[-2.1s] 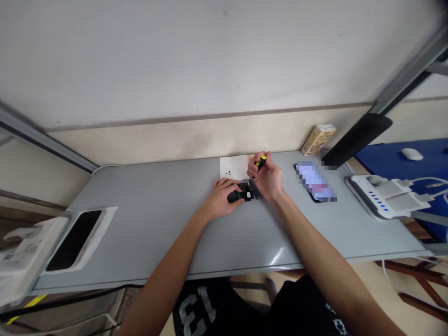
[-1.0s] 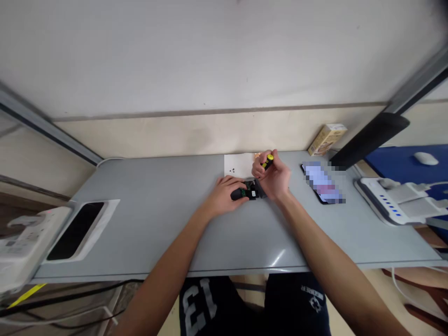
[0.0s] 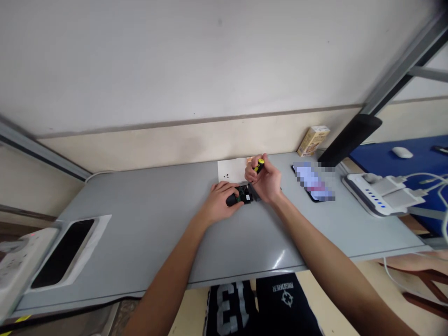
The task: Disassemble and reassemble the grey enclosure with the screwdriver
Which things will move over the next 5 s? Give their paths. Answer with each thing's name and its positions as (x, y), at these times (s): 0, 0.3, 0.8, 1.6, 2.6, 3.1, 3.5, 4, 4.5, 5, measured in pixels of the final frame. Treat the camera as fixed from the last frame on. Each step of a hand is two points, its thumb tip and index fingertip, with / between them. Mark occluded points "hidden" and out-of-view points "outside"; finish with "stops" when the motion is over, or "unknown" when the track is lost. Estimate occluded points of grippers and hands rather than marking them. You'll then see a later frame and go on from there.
black and yellow screwdriver: (258, 168) (257, 168) (262, 168) (290, 158) (237, 165) (240, 166) (238, 168) (237, 166) stops
left hand: (242, 202)/(238, 199) (242, 202)/(240, 197) (240, 195)/(239, 194) (243, 173)/(243, 172) (222, 190)/(226, 192) stops
right hand: (265, 151)/(259, 166) (266, 151)/(258, 167) (271, 150)/(265, 165) (296, 150)/(292, 153) (242, 149)/(238, 164) (249, 147)/(241, 164) (241, 150)/(243, 158) (242, 149)/(240, 157) (243, 148)/(237, 156) (241, 150)/(236, 157)

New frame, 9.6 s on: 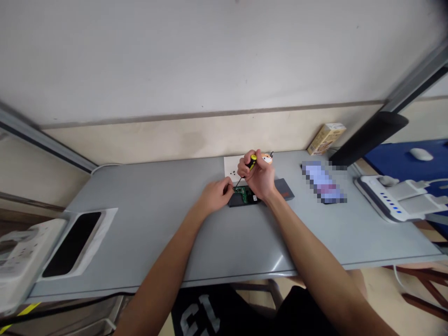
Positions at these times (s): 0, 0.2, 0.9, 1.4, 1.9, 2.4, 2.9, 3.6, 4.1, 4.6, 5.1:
black and yellow screwdriver: (250, 165) (248, 166) (248, 166) (250, 164) (250, 165) (253, 163) (252, 164) (287, 152) (304, 149) (291, 184) (282, 187)
left hand: (230, 188)/(232, 191) (231, 188)/(231, 191) (230, 188)/(231, 192) (230, 188)/(231, 192) (230, 188)/(231, 192) (230, 188)/(232, 191) (230, 188)/(232, 191) (233, 182)/(234, 184) (249, 174)/(247, 174) (250, 205)/(249, 187) (255, 213)/(252, 193)
right hand: (258, 147)/(250, 164) (257, 146)/(249, 164) (256, 148)/(248, 164) (259, 146)/(251, 163) (258, 146)/(252, 163) (260, 145)/(254, 162) (261, 145)/(253, 163) (304, 134)/(290, 150) (319, 134)/(304, 148) (283, 180)/(281, 182) (274, 188)/(275, 183)

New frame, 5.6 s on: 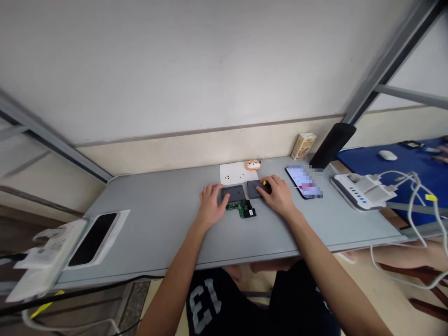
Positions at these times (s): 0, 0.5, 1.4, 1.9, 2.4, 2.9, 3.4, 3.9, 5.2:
left hand: (228, 197)/(227, 189) (225, 199)/(223, 186) (244, 211)/(244, 208) (225, 198)/(222, 185) stops

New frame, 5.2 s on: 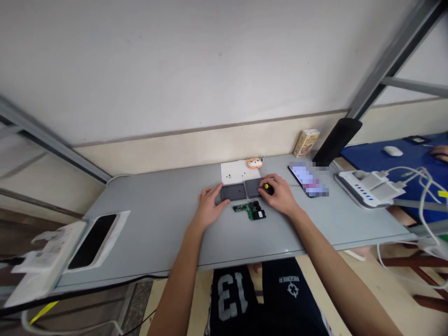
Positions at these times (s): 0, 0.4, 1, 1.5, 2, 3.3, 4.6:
left hand: (228, 199)/(223, 184) (227, 198)/(223, 184) (239, 208)/(238, 206) (227, 195)/(229, 188) (229, 200)/(225, 184) stops

